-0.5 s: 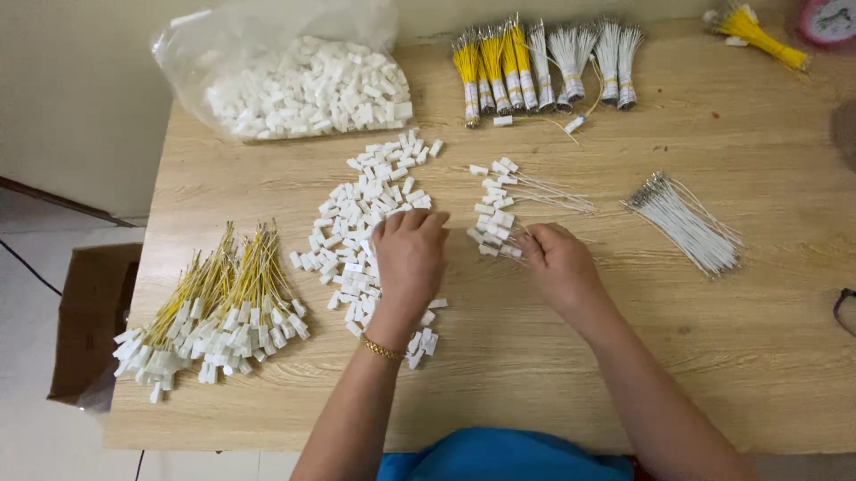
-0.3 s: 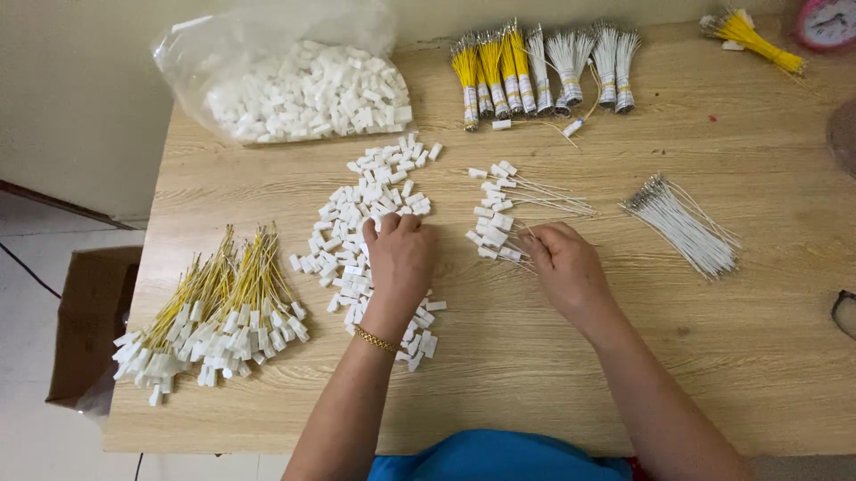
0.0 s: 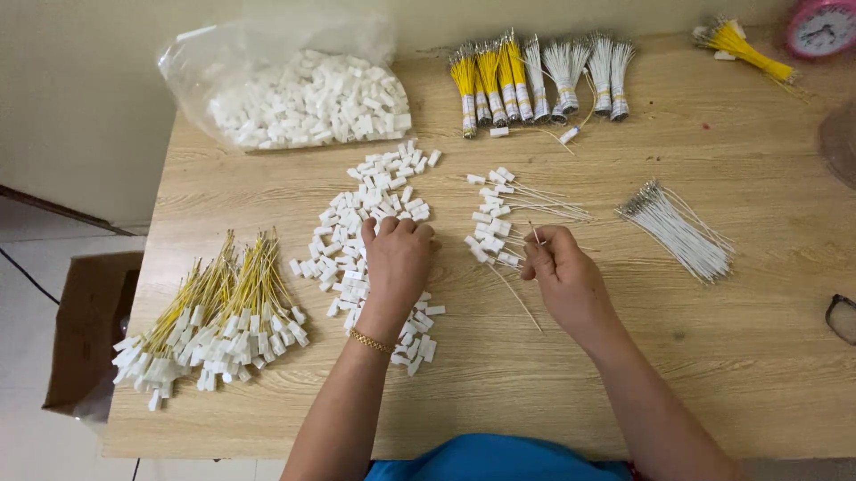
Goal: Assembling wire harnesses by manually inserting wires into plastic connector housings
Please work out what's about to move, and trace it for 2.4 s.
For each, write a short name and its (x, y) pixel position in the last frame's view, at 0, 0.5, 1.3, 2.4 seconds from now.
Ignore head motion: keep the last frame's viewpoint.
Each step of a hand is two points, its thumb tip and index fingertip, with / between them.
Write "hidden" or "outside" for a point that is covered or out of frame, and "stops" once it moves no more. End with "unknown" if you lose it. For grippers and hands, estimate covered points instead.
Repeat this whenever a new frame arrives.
thin white wire: (538, 239) (516, 257) (516, 272) hidden
small white plastic connector housing: hidden (481, 257) (488, 263) (463, 267)
left hand: (427, 242)/(426, 238) (477, 254)/(479, 246) (476, 250)/(473, 261) (423, 285)/(423, 270)
right hand: (530, 246)/(527, 241) (513, 259)/(507, 252) (499, 273)/(496, 272) (483, 278)/(495, 258)

